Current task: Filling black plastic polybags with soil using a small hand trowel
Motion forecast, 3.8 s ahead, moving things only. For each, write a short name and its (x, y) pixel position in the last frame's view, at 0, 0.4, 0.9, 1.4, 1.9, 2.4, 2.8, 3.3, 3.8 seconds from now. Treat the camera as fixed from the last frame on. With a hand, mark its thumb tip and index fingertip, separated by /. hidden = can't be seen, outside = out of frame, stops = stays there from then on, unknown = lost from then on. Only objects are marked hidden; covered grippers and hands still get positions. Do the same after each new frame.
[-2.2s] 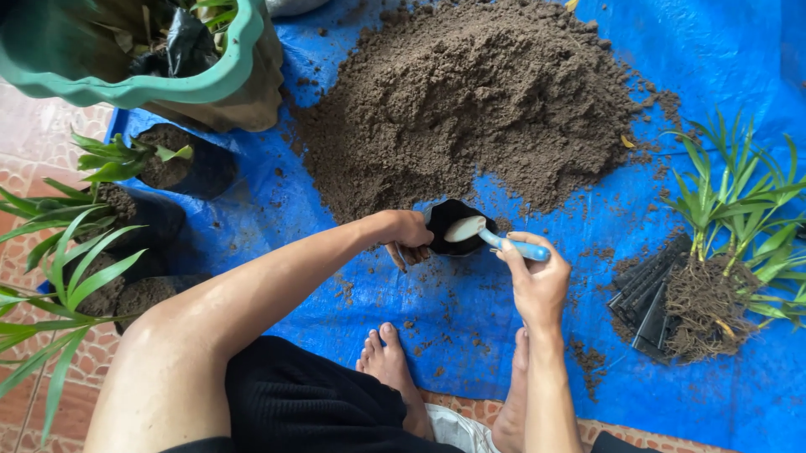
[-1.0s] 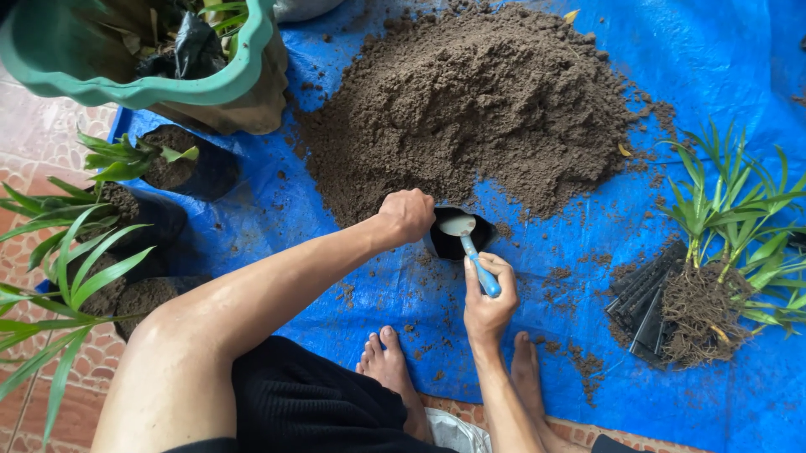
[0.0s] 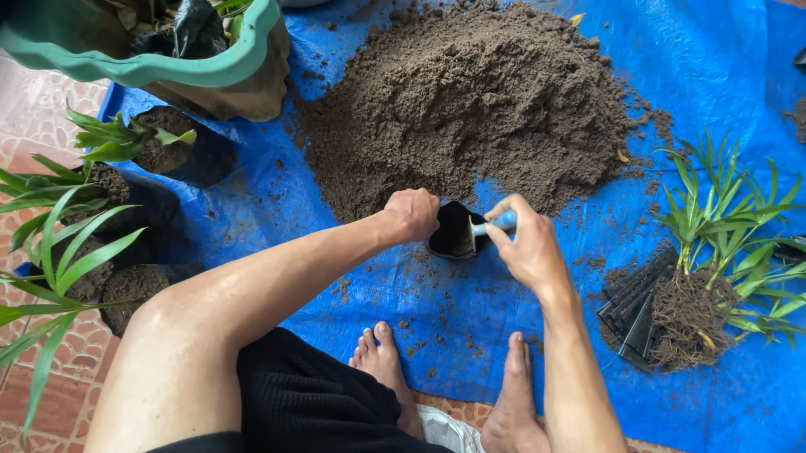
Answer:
small hand trowel with blue handle: (481, 229) (480, 224) (477, 212) (463, 206) (470, 223) (473, 220) (476, 217) (476, 218) (491, 212)
left hand: (434, 222)/(422, 221) (434, 222)/(427, 217) (433, 214)/(428, 217) (432, 224)/(421, 225) (430, 243)/(417, 252) (433, 252)/(425, 263) (437, 250)/(428, 261) (438, 247)/(430, 259) (432, 255)/(425, 266)
right hand: (491, 230)/(492, 218) (493, 223)/(489, 212) (472, 204)/(476, 195) (460, 220)/(456, 207) (461, 213)/(462, 201) (471, 199)/(478, 188) (479, 193)/(488, 184) (493, 187)/(502, 184) (513, 187)/(522, 188)

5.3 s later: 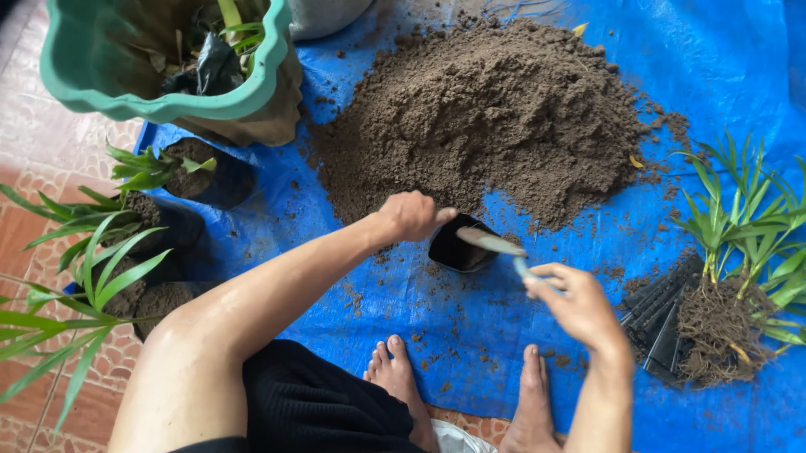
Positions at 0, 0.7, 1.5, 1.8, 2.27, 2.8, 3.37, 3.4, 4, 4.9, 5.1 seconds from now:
small hand trowel with blue handle: (518, 257) (499, 211) (477, 187) (513, 212) (513, 262) (489, 243) (475, 233) (474, 232) (477, 246) (489, 249) (477, 248)
left hand: (450, 222)/(420, 217) (409, 203)/(388, 160) (431, 190)/(430, 148) (445, 161)/(432, 168) (448, 232)/(438, 225) (447, 223)/(434, 215) stops
right hand: (527, 279)/(528, 271) (508, 218)/(510, 220) (487, 197)/(486, 200) (536, 226)/(533, 225) (535, 268)/(530, 275) (496, 256)/(504, 252) (482, 247)/(489, 235) (482, 242)/(493, 232) (489, 259)/(496, 254) (506, 256)/(516, 251) (493, 252)/(502, 249)

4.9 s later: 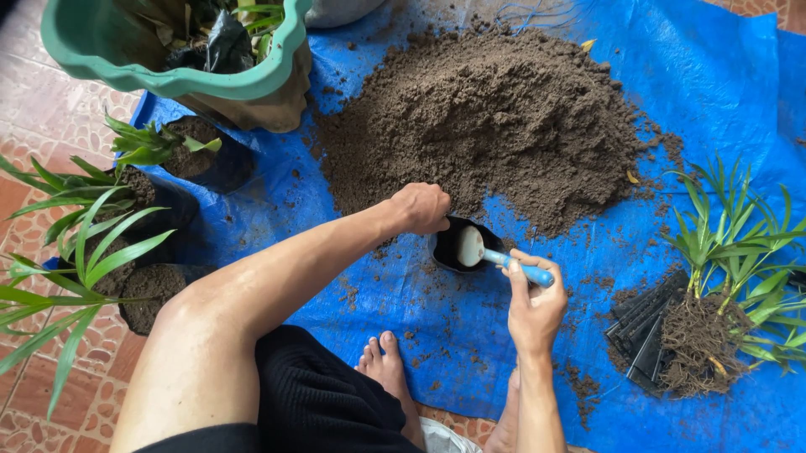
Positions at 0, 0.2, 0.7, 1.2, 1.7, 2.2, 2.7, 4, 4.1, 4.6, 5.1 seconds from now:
small hand trowel with blue handle: (495, 257) (483, 255) (502, 259) (522, 255) (514, 218) (496, 196) (485, 176) (482, 281) (482, 282) (489, 261) (485, 239)
left hand: (444, 227)/(430, 220) (445, 226)/(430, 219) (443, 225)/(426, 221) (444, 227)/(426, 223) (443, 228)/(427, 225) (444, 229)/(430, 223) (444, 227)/(431, 222) (444, 221)/(431, 224) (444, 222)/(431, 224) (437, 233)/(428, 226) (427, 245)/(415, 256)
right hand: (512, 265)/(521, 260) (499, 260)/(507, 258) (523, 267)/(531, 265) (554, 260)/(563, 271) (532, 225)/(535, 227) (496, 205)/(501, 202) (489, 188)/(493, 186) (499, 291)/(480, 297) (502, 292)/(482, 299) (497, 278)/(500, 261) (496, 247)/(502, 241)

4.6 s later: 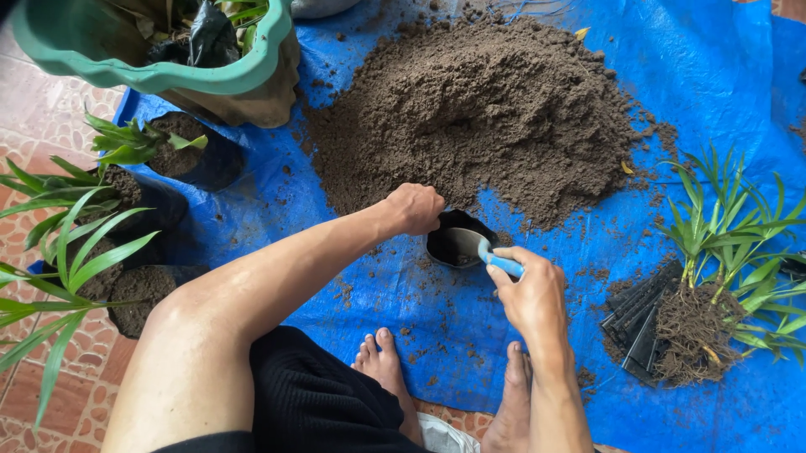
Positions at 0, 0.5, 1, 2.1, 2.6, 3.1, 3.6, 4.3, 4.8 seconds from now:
small hand trowel with blue handle: (486, 253) (482, 230) (499, 243) (497, 241) (500, 243) (490, 245) (480, 245) (477, 245) (492, 238)
left hand: (434, 225)/(424, 218) (424, 237)/(412, 249) (425, 244)/(410, 256) (428, 247)/(417, 264) (434, 260)/(416, 275) (441, 267)/(420, 279) (433, 256)/(415, 277) (430, 260)/(417, 282) (431, 261)/(421, 282)
right hand: (495, 270)/(498, 253) (494, 239)/(500, 233) (514, 255)/(521, 249) (514, 255)/(513, 253) (517, 258)/(514, 254) (505, 253)/(503, 249) (497, 254)/(498, 249) (493, 251)/(495, 245) (511, 247)/(514, 238)

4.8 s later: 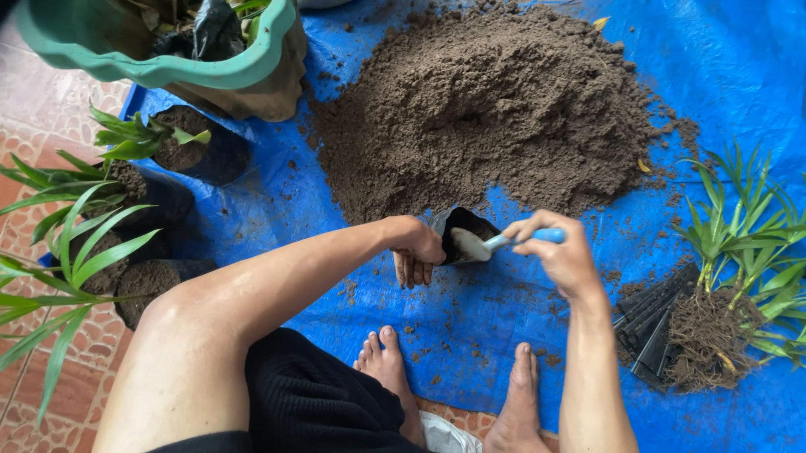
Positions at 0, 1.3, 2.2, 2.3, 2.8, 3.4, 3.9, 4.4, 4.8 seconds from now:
small hand trowel with blue handle: (496, 242) (496, 253) (474, 262) (476, 264) (497, 271) (495, 268) (486, 268) (496, 261) (501, 250)
left hand: (435, 263)/(426, 284) (437, 230)/(417, 243) (446, 213)/(428, 221) (446, 214)/(428, 221) (447, 216)/(427, 217) (442, 206)/(430, 217) (448, 212)/(441, 213) (446, 210)/(438, 214) (446, 252)/(424, 231)
right hand: (516, 250)/(518, 242) (499, 269)/(504, 262) (485, 282)/(484, 276) (485, 283)/(483, 277) (505, 291)/(512, 277) (499, 289)/(506, 272) (491, 284)/(492, 276) (503, 276)/(499, 266) (518, 264)/(509, 251)

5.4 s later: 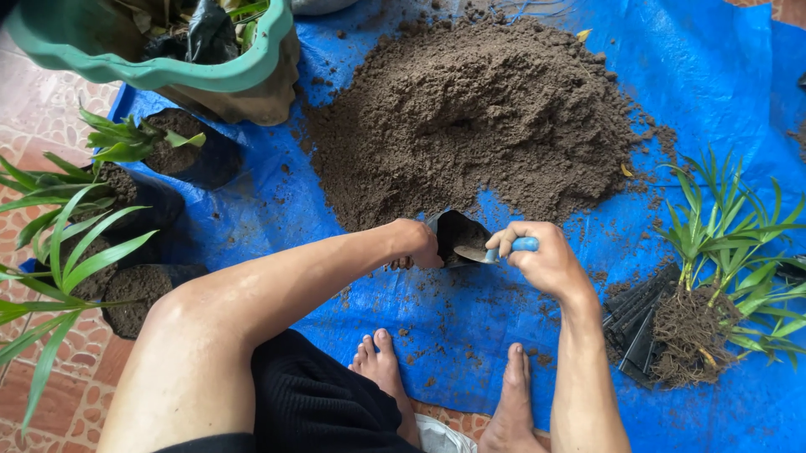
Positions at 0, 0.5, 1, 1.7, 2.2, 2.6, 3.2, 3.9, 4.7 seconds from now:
small hand trowel with blue handle: (492, 253) (486, 245) (485, 241) (485, 255) (484, 245) (475, 245) (491, 243) (488, 260) (463, 258)
left hand: (443, 255)/(416, 260) (438, 262)/(407, 276) (431, 264)/(404, 282) (429, 243)/(410, 259) (430, 249)/(416, 261) (430, 247)/(412, 261) (434, 251)/(418, 262) (438, 213)/(427, 220) (438, 214)/(427, 223)
right hand: (515, 263)/(502, 260) (500, 250)/(490, 248) (497, 253)/(497, 243) (495, 268)/(509, 265) (498, 250)/(495, 240) (490, 248)/(480, 241) (506, 246)/(495, 241) (495, 276)/(498, 267) (464, 278)/(468, 274)

